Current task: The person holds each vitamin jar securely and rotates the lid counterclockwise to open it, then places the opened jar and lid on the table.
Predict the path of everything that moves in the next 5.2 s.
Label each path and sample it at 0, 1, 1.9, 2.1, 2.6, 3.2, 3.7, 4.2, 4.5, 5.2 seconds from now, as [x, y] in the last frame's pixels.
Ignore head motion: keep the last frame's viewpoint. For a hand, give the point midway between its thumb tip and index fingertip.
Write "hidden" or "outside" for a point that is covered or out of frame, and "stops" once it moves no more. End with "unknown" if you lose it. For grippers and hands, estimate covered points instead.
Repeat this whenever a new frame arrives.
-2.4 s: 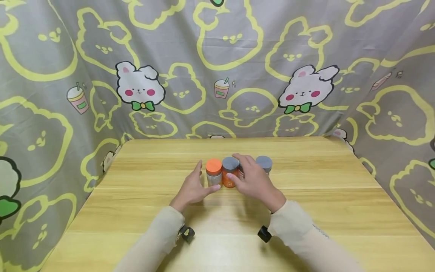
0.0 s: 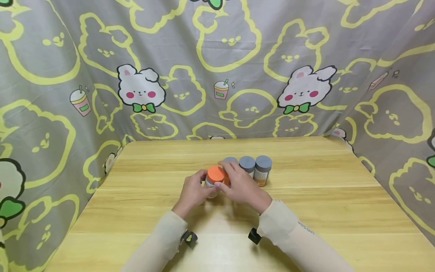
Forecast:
gray vitamin jar with white label: [211, 186] [211, 190] [211, 196] [211, 196] [212, 196] [211, 195] [212, 198] stops
orange lid: [216, 174] [220, 180] [217, 184] [217, 186] [218, 185] [217, 183] [219, 187] stops
left hand: [216, 182] [220, 189] [218, 195] [219, 196] [219, 196] [218, 194] [220, 197] stops
right hand: [217, 174] [217, 181] [212, 185] [214, 183] [215, 185] [215, 185] [215, 186] stops

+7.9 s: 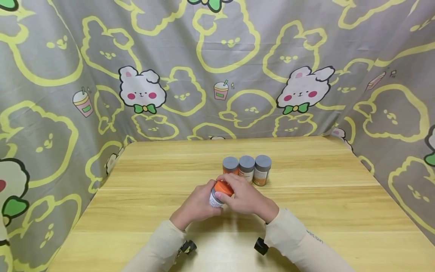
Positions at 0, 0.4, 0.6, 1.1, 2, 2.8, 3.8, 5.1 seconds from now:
gray vitamin jar with white label: [215, 200] [215, 199] [215, 198] [213, 196] [206, 192] [205, 185] stops
orange lid: [224, 188] [225, 187] [225, 186] [230, 182] [253, 177] [281, 177] [299, 186] [300, 189]
left hand: [222, 200] [222, 200] [221, 199] [219, 199] [212, 191] [210, 182] [210, 178] [210, 178]
right hand: [216, 189] [217, 187] [218, 186] [224, 183] [248, 177] [277, 176] [295, 184] [297, 190]

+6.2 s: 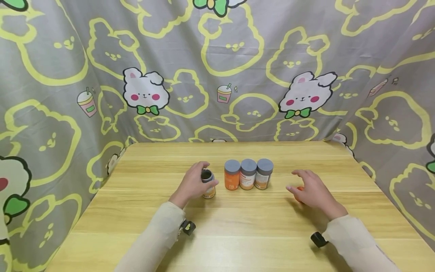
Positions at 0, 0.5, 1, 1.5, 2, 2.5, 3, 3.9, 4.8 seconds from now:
orange vitamin jar: [232, 181] [232, 181] [232, 181] [232, 181] [231, 182] [231, 189] [232, 195] [229, 197] [226, 197]
gray lid: [232, 166] [232, 166] [232, 166] [232, 166] [231, 167] [232, 174] [234, 180] [234, 184] [234, 187]
left hand: [214, 173] [224, 168] [234, 178] [234, 186] [233, 188] [232, 189] [233, 193] [237, 194] [233, 197]
right hand: [291, 181] [270, 171] [245, 171] [233, 170] [229, 173] [228, 176] [228, 180] [229, 185] [227, 187]

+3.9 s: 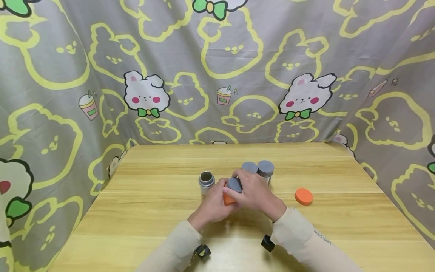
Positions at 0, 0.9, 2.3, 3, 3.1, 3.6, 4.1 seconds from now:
left hand: [237, 195] [234, 199] [234, 202] stops

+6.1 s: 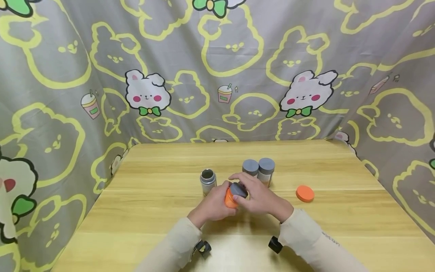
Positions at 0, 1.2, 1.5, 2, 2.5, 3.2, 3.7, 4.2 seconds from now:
gray lid: [238, 190] [239, 191] [238, 191] [239, 191] [240, 189] [245, 187] [253, 183] [263, 181]
left hand: [237, 202] [238, 202] [237, 202] [239, 203] [238, 202] [237, 201] [236, 198] [237, 192]
right hand: [231, 189] [231, 187] [230, 188] [231, 189] [232, 189] [238, 186] [247, 182] [256, 181]

